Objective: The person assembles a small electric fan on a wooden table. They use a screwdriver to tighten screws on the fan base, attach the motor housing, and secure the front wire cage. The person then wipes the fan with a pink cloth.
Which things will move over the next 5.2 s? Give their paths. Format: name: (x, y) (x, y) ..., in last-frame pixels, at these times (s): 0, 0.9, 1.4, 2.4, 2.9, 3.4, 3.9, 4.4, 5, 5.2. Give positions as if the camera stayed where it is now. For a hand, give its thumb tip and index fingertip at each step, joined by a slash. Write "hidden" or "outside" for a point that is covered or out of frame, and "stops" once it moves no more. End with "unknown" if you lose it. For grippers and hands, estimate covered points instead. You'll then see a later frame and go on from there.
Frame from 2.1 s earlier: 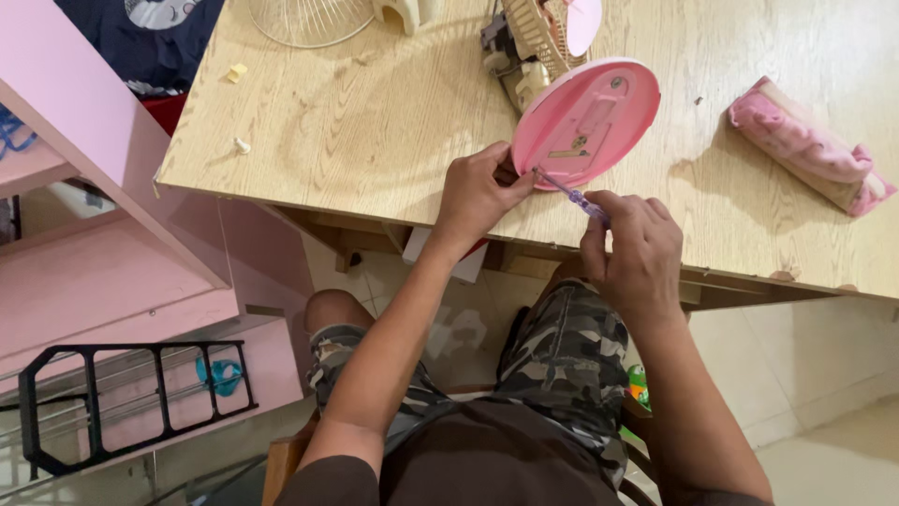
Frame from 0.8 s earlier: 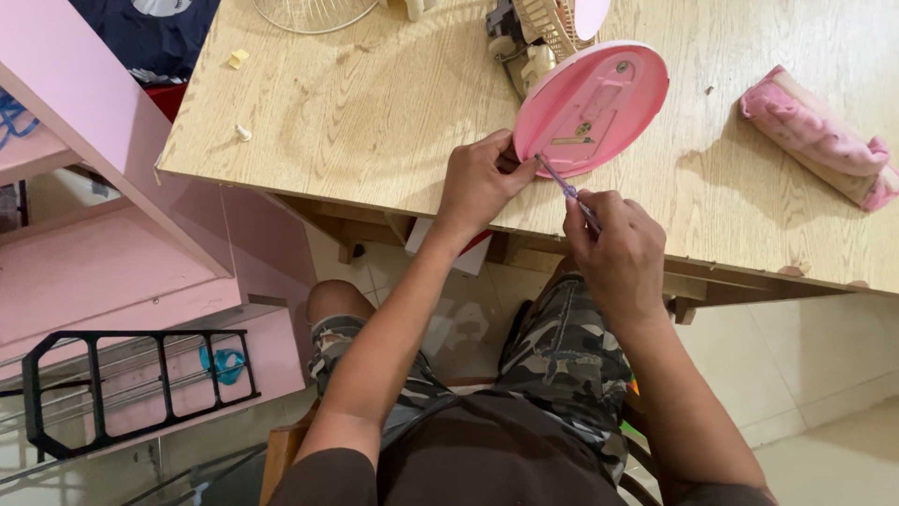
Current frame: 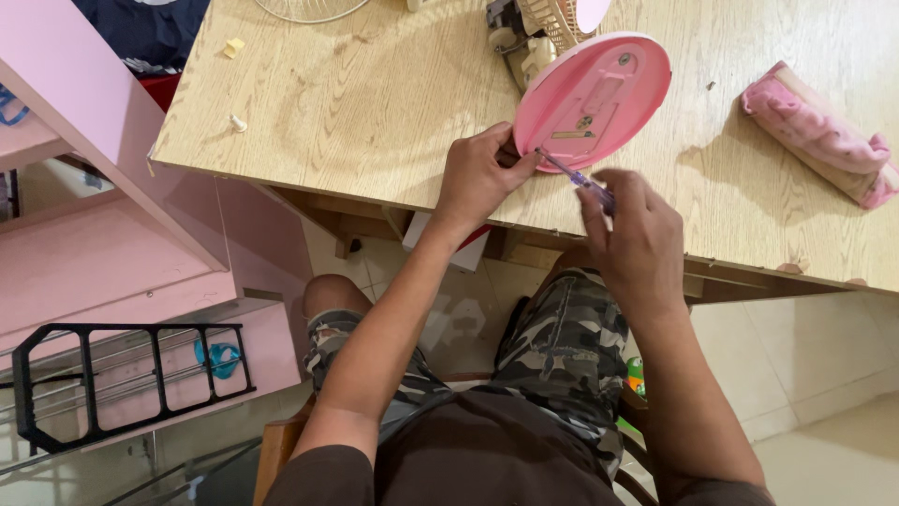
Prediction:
purple screwdriver: (580, 180) (579, 182) (579, 183) (576, 181) (582, 181) (662, 153) (755, 124) (739, 108) (740, 113) (740, 121)
left hand: (539, 154)/(530, 146) (538, 155)/(527, 147) (536, 158)/(524, 153) (538, 153)/(529, 147) (538, 154)/(526, 149) (534, 148)/(520, 108) (685, 198)/(696, 160) (689, 129)/(681, 99) (686, 112)/(686, 76) (692, 104)/(686, 82)
right hand: (580, 190)/(600, 180) (583, 198)/(602, 196) (578, 194)/(595, 188) (576, 201)/(596, 191) (586, 194)/(602, 179) (671, 166)/(682, 157) (753, 139)/(767, 116) (737, 120)/(749, 96) (739, 126)/(746, 108) (742, 133)/(751, 114)

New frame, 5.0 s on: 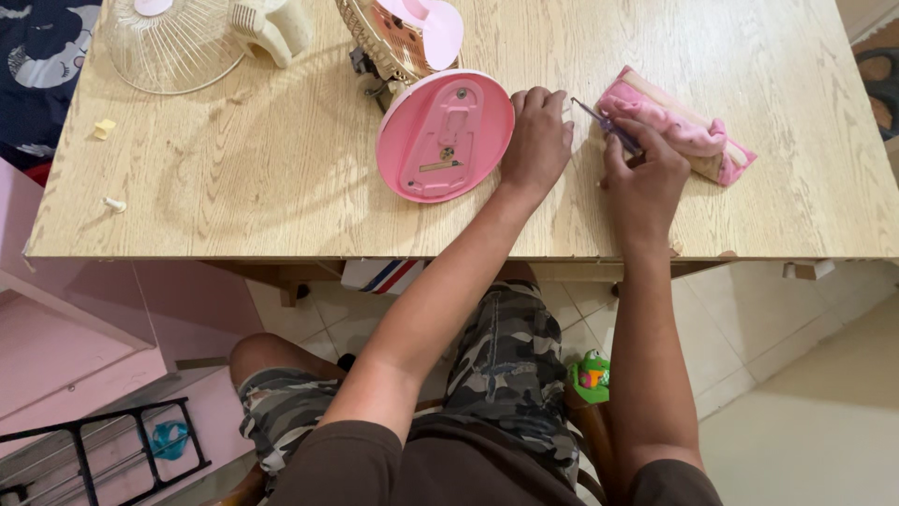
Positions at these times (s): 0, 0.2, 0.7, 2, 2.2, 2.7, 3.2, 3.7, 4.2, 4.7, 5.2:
purple screwdriver: (608, 125) (607, 134) (656, 168) (517, 299) (516, 297) (514, 257) (526, 243) (526, 240) (525, 237) (525, 233) (522, 218)
small metal screw: (572, 100) (566, 104) hidden hidden hidden hidden hidden hidden (449, 252) (440, 235) (444, 218)
left hand: (570, 125)/(563, 93) (573, 118)/(564, 99) (604, 143)/(600, 141) (452, 295)/(449, 279) (452, 290)/(448, 276) (464, 223)/(460, 205) (474, 213)/(469, 201) (470, 219)/(478, 188) (464, 236)/(459, 211) (453, 226)/(453, 212) (450, 211)/(446, 198)
right hand: (609, 138)/(613, 120) (611, 145)/(615, 126) (657, 180)/(664, 159) (528, 300)/(530, 286) (525, 296)/(529, 284) (523, 270)/(527, 254) (537, 255)/(539, 239) (551, 237)/(532, 243) (481, 237)/(485, 233) (528, 227)/(526, 211) (553, 218)/(555, 217)

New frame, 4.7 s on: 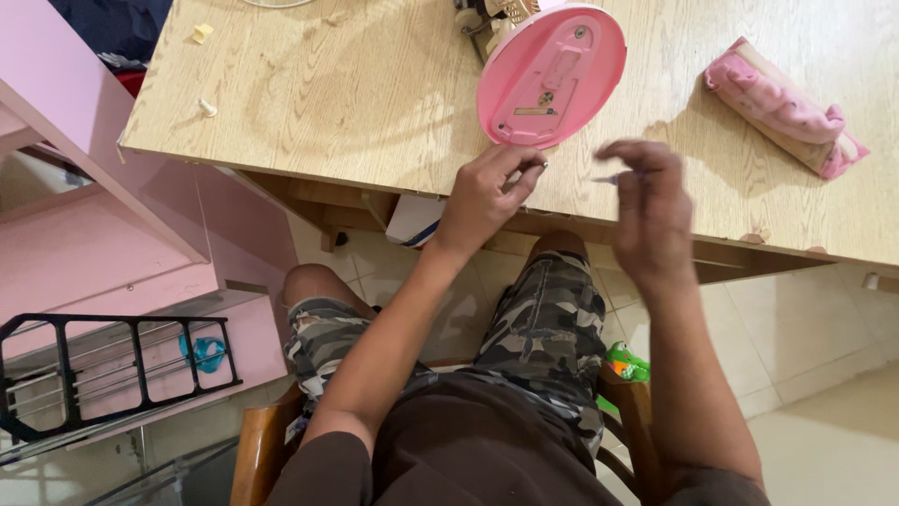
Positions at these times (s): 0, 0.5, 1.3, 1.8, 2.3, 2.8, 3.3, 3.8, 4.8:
small pink and cream electric fan: (545, 66) (545, 66) (545, 66) (545, 66) (545, 66) (545, 66) (550, 68) (553, 62) (529, 50)
purple screwdriver: (622, 179) (615, 167) (607, 166) (603, 175) (611, 165) (604, 167) (598, 164) (596, 164) (551, 150)
small metal screw: (544, 164) (545, 151) (539, 155) (544, 150) (560, 131) (556, 132) (551, 131) (551, 129) (511, 113)
left hand: (537, 172)/(539, 157) (534, 157)/(532, 144) (538, 161)/(536, 150) (542, 156)/(546, 133) (529, 156)/(532, 139) (516, 139)/(510, 130) (524, 133)/(511, 91) (528, 130)/(516, 81) (513, 119)/(486, 76)
right hand: (627, 173)/(629, 155) (649, 169)/(651, 169) (637, 168)/(633, 163) (622, 185)/(620, 175) (629, 177)/(626, 167) (619, 180)/(617, 172) (608, 180)/(611, 164) (605, 184)/(603, 156) (548, 159)/(570, 160)

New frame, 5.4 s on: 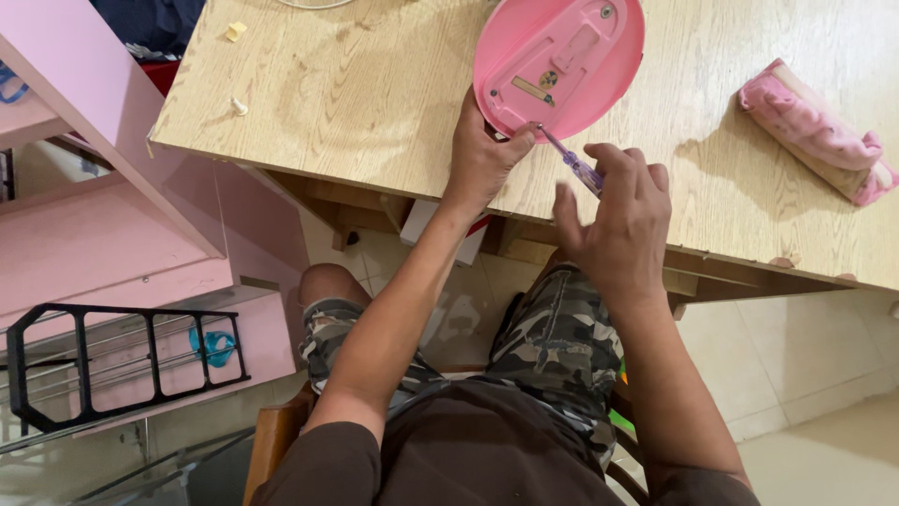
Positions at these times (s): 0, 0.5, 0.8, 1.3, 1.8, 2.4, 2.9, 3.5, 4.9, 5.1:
right hand: (571, 189)/(595, 165) (586, 162)/(602, 161) (582, 182)/(607, 155) (589, 176)/(610, 147) (587, 182)/(598, 166) (573, 166)/(596, 172) (577, 169)/(594, 163) (590, 178)/(609, 169) (585, 175)/(607, 179) (583, 185)/(611, 172)

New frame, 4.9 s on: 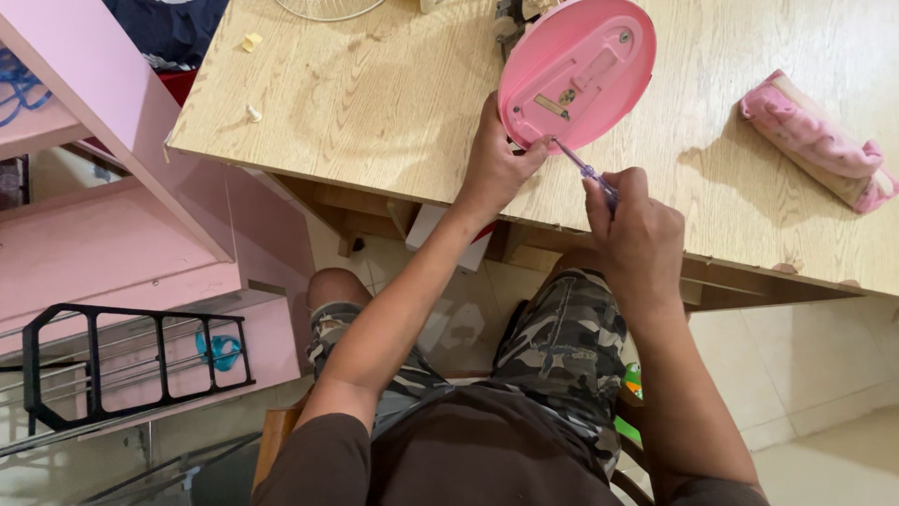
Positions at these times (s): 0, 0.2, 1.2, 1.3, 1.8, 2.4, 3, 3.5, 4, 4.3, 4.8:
small pink and cream electric fan: (576, 70) (576, 69) (569, 69) (565, 69) (555, 83) (555, 83) (555, 83) (555, 83) (554, 81) (555, 88) (537, 75)
purple screwdriver: (589, 171) (589, 171) (603, 174) (624, 171) (628, 181) (686, 182) (700, 171) (687, 179) stops
left hand: (556, 141)/(529, 92) (555, 138)/(529, 91) (547, 137)/(522, 93) (545, 133)/(520, 89) (537, 164)/(515, 125) (617, 183)/(626, 177) (628, 183)/(647, 166) (509, 151)/(498, 115) (474, 29)/(477, 3) outside outside/(508, 13)
right hand: (588, 180)/(609, 184) (586, 191)/(613, 178) (600, 182)/(608, 163) (622, 181)/(622, 151) (631, 193)/(640, 173) (675, 191)/(684, 173) (686, 183)/(695, 167) (656, 164)/(665, 133) (653, 59)/(635, 52) (603, 61)/(594, 71) (593, 45)/(596, 36)

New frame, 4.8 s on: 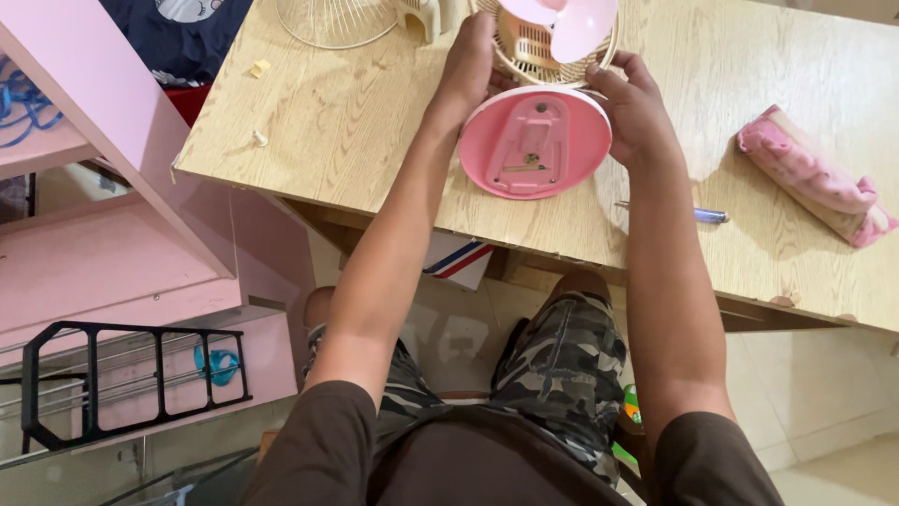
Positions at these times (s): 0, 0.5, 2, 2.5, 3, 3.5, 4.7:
small pink and cream electric fan: (541, 96) (538, 73) (561, 118) (554, 112) (560, 109) (570, 97) (595, 129)
left hand: (487, 11)/(513, 34) (475, 10)/outside (476, 132)/(489, 121) (482, 109)/(488, 88) (487, 174)/(486, 107) (556, 132)/(547, 105) (538, 143)/(559, 117)
right hand: (597, 67)/(600, 58) (627, 25)/outside (607, 130)/(609, 117) (590, 146)/(606, 121) (627, 101)/(614, 116) (657, 46)/(633, 57) (682, 98)/(656, 105)

